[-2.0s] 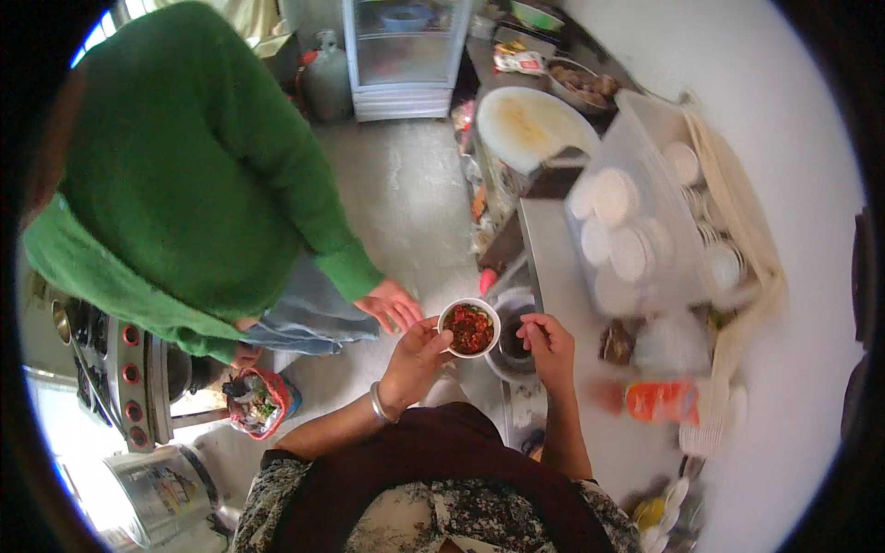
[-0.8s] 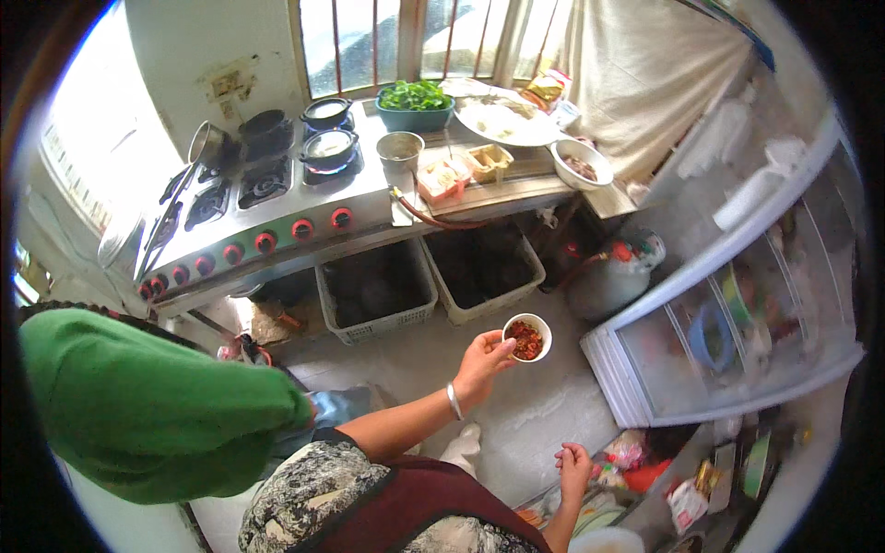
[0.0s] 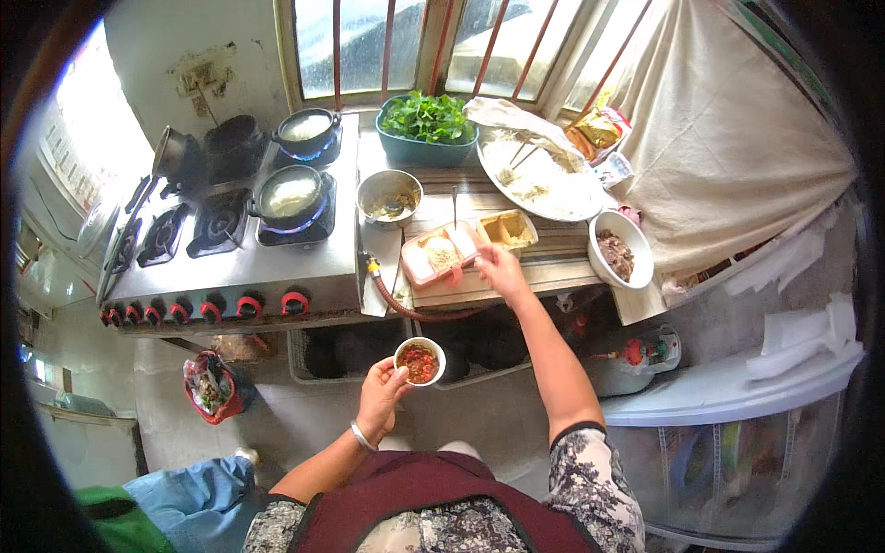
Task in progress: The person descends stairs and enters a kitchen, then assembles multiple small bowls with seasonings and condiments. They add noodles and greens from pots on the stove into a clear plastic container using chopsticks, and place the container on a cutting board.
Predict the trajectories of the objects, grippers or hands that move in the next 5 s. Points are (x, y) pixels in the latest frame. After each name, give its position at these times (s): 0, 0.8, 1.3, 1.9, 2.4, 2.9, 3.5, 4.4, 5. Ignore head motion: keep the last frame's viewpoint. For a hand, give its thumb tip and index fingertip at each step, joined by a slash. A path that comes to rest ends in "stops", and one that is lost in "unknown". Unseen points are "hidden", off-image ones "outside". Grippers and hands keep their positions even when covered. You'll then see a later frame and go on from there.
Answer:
small paper cup of chopped chili: (419, 362) (447, 272) (464, 264) (459, 264) (447, 273) (444, 275) (429, 278) (200, 417) (161, 444)
long metal seasoning spoon: (467, 261) (470, 231) (479, 234) (482, 258) (477, 240) (456, 244) (451, 262) (472, 244) (485, 259)
left hand: (404, 369)/(400, 358) (418, 320)/(408, 317) (425, 308)/(415, 306) (424, 304)/(412, 305) (415, 312)/(405, 313) (413, 314)/(402, 315) (401, 315)/(394, 315) (197, 438)/(199, 428) (167, 448)/(158, 443)
right hand: (477, 261)/(476, 251) (471, 232)/(469, 231) (494, 230)/(492, 231) (507, 246)/(501, 249) (493, 233)/(487, 237) (474, 244)/(469, 246) (478, 249)/(472, 253) (482, 240)/(481, 237) (502, 249)/(506, 233)

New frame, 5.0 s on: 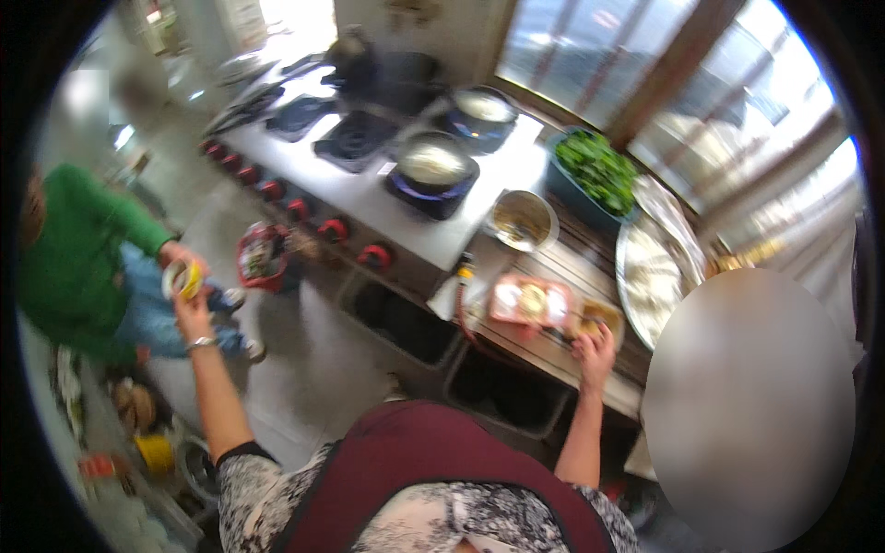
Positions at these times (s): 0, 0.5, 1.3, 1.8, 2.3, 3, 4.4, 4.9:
small paper cup of chopped chili: (182, 281) (150, 211) hidden hidden hidden hidden hidden hidden
long metal seasoning spoon: (564, 332) (568, 312) (590, 311) (572, 297) (436, 251) (471, 153) (459, 140) (439, 177)
pink three-compartment seasoning box: (531, 301) (531, 301) (530, 301) (491, 280) (353, 223) (368, 188) (393, 195) (400, 207)
left hand: (186, 286)/(181, 276) (259, 292)/(266, 290) (522, 327)/(525, 330) (465, 312)/(470, 318) (344, 260)/(351, 266) (359, 219)/(363, 226) (380, 224)/(385, 234) (387, 237)/(391, 249)
right hand: (584, 335)/(597, 323) (578, 313)/(575, 310) (609, 325)/(603, 321) (617, 312)/(603, 307) (475, 248)/(464, 252) (508, 158)/(498, 159) (475, 147)/(470, 148) (473, 166)/(465, 171)

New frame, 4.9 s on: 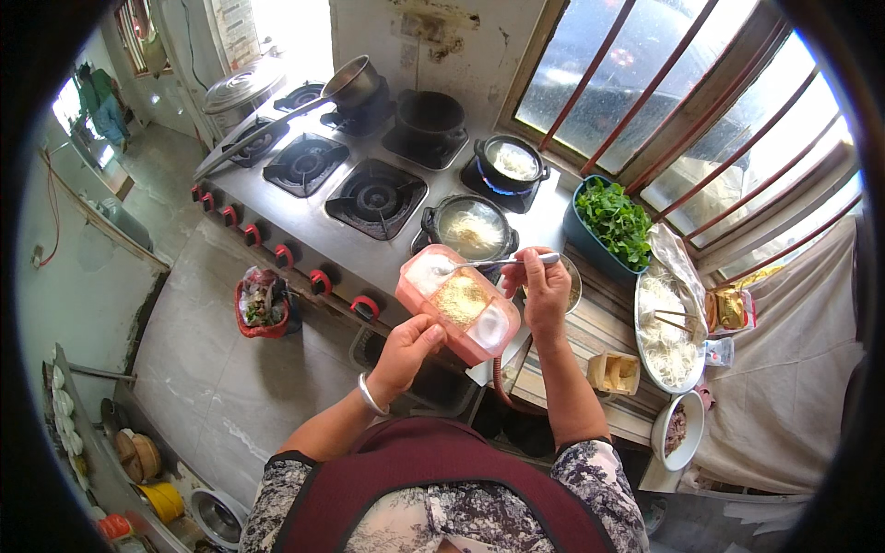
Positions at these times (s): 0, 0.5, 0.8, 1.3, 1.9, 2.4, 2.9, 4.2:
long metal seasoning spoon: (491, 263) (504, 245) (475, 278) (495, 265) (549, 166) (518, 209) (473, 268) (472, 272)
pink three-compartment seasoning box: (458, 303) (455, 310) (457, 307) (461, 301) (440, 290) (405, 282) (409, 281) (392, 267)
left hand: (439, 329)/(443, 339) (432, 334)/(436, 343) (437, 336)/(440, 346) (438, 328)/(442, 335) (415, 325)/(417, 335) (390, 317)/(397, 324) (394, 311)/(400, 320) (384, 307)/(390, 306)
right hand: (528, 253)/(518, 256) (531, 236)/(525, 233) (501, 274)/(495, 273) (533, 252)/(523, 256) (574, 164)/(564, 165) (556, 202)/(542, 205) (512, 248)/(503, 255) (499, 268)/(494, 269)

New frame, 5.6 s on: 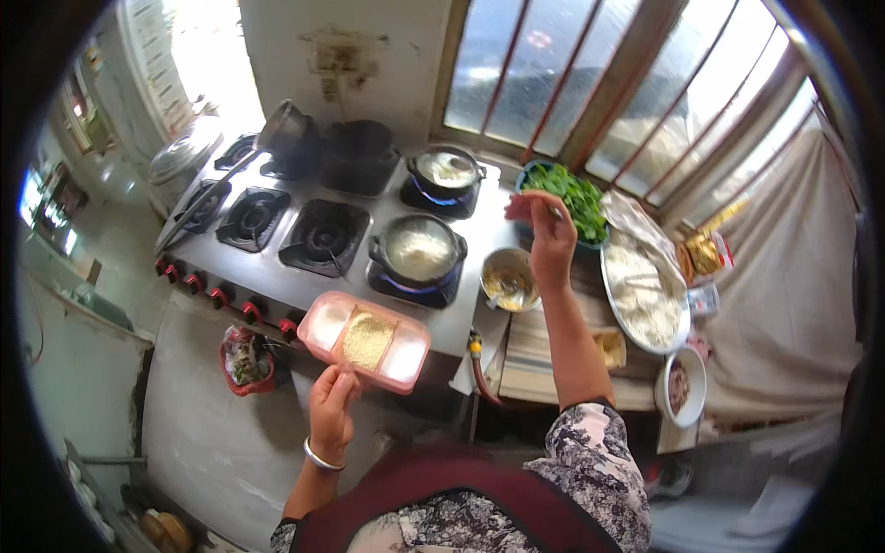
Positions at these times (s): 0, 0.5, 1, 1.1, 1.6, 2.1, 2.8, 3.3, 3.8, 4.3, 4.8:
long metal seasoning spoon: (489, 185) (569, 375) (629, 374) (632, 384) (645, 380) (615, 388) (478, 368) (466, 241) (463, 280) (428, 321) (455, 277)
pink three-compartment seasoning box: (365, 340) (527, 366) (554, 342) (561, 331) (580, 301) stops
cream two-compartment spice box: (610, 347) (610, 347) (610, 347) (610, 347) (610, 359) (599, 367) (417, 359) (402, 329) (391, 325) (397, 334) (403, 330)
left hand: (346, 375)/(353, 379) (477, 379)/(480, 390) (526, 357)/(528, 362) (534, 346)/(536, 351) (590, 390)/(583, 381) (567, 395)/(564, 388) (412, 391)/(406, 386) (399, 363)/(399, 361) (395, 364)/(392, 362) (400, 373)/(396, 365) (401, 364)/(404, 361)
right hand: (533, 201)/(525, 195) (611, 395)/(600, 390) (639, 387)/(636, 385) (641, 395)/(638, 393) (654, 394)/(650, 391) (634, 389)/(624, 390) (522, 357)/(509, 361) (500, 240)/(490, 242) (478, 281)/(472, 281) (464, 304)/(453, 310) (498, 265)/(487, 268)

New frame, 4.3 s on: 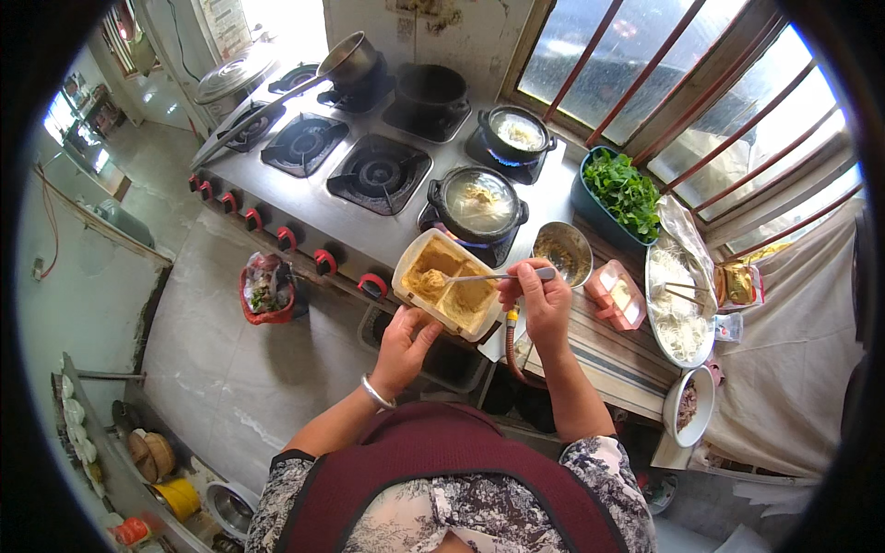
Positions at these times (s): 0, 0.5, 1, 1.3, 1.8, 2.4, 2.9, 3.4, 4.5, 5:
long metal seasoning spoon: (483, 278) (517, 239) (504, 261) (488, 286) (513, 272) (551, 127) (513, 254) (486, 290) (540, 127) (595, 363)
cream two-compartment spice box: (449, 285) (455, 282) (447, 280) (463, 285) (473, 281) (435, 274) (422, 263) (426, 266) (445, 288) (558, 352)
left hand: (439, 327)/(435, 318) (441, 318)/(443, 316) (437, 326)/(433, 319) (455, 331)/(450, 320) (453, 324)/(452, 316) (418, 323)/(420, 315) (416, 312)/(414, 303) (416, 315)/(412, 300) (413, 343)/(419, 337) (503, 376)/(507, 374)
right hand: (523, 268)/(510, 272) (562, 236)/(551, 238) (537, 272)/(535, 268) (518, 283)/(510, 286) (557, 261)/(543, 266) (565, 126)/(562, 126) (550, 248)/(545, 249) (525, 279)/(513, 285) (555, 119)/(555, 116) (612, 346)/(605, 349)

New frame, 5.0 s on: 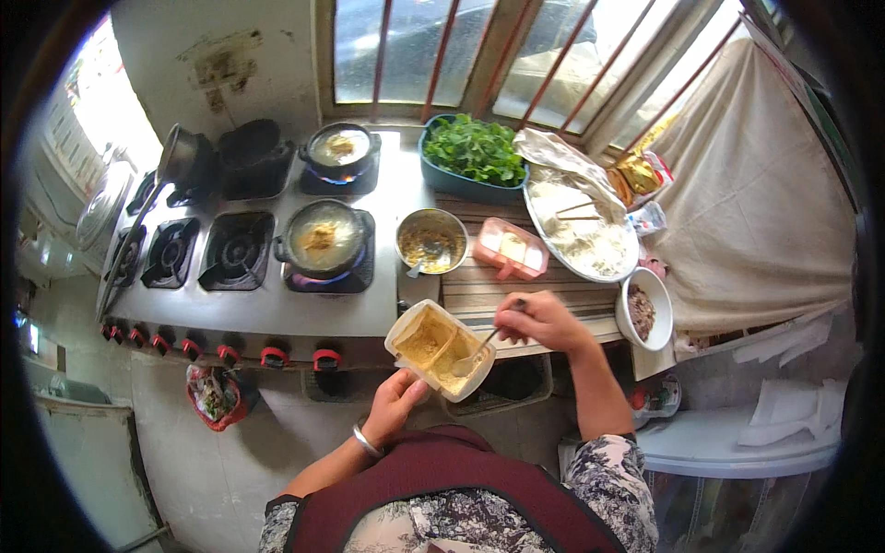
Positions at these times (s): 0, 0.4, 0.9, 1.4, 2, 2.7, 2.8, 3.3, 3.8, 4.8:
long metal seasoning spoon: (487, 341) (524, 280) (523, 271) stops
cream two-compartment spice box: (440, 350) (491, 324) (499, 293) stops
short metal spoon: (422, 263) (422, 263) (446, 236) (438, 252) (371, 221) (433, 252) (434, 249) (412, 144) (428, 176) (432, 255)
pair of wooden chopsticks: (577, 212) (577, 212) (577, 212) (577, 212) (577, 212) (577, 212) (577, 212) (577, 212) (577, 212) (595, 181)
left hand: (422, 385)/(428, 379) (475, 339)/(474, 334) (464, 362)/(462, 355) (422, 395)/(424, 389) (421, 395)/(425, 389) (417, 398)/(420, 392) (416, 398)/(419, 392) (413, 396)/(417, 389) (400, 404)/(404, 397) (442, 383)/(444, 376)
right hand: (505, 312)/(501, 317) (460, 288)/(455, 268) (452, 242)/(456, 241) (463, 258)/(454, 256) (410, 240)/(396, 228) (455, 256)/(446, 252) (461, 257)/(452, 252) (446, 159)/(437, 154) (457, 191)/(451, 187) (593, 168)/(587, 177)

